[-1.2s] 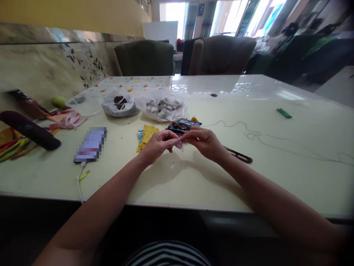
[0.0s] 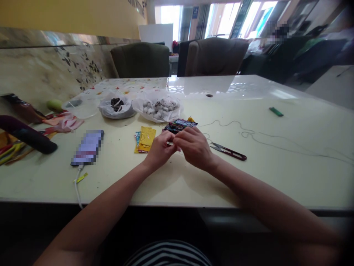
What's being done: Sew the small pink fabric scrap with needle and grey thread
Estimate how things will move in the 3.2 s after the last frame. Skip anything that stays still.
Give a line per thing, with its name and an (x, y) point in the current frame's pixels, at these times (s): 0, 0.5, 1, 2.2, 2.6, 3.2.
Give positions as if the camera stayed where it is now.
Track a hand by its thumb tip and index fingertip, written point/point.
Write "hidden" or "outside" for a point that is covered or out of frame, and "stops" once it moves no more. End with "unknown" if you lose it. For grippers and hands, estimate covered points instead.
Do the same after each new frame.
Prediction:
small pink fabric scrap: hidden (165, 134) (163, 131) (157, 129) (161, 129) (177, 139)
needle with grey thread: hidden (247, 97) (247, 100) (265, 123) (237, 128) (181, 138)
left hand: (177, 143)/(176, 146) (165, 131)/(163, 132) (162, 128)/(160, 128) (157, 125)/(155, 127) (161, 125)/(159, 126) (178, 136)/(174, 138)
right hand: (176, 142)/(172, 149) (264, 89)/(271, 92) (228, 101)/(232, 104) (283, 114)/(290, 118) unknown

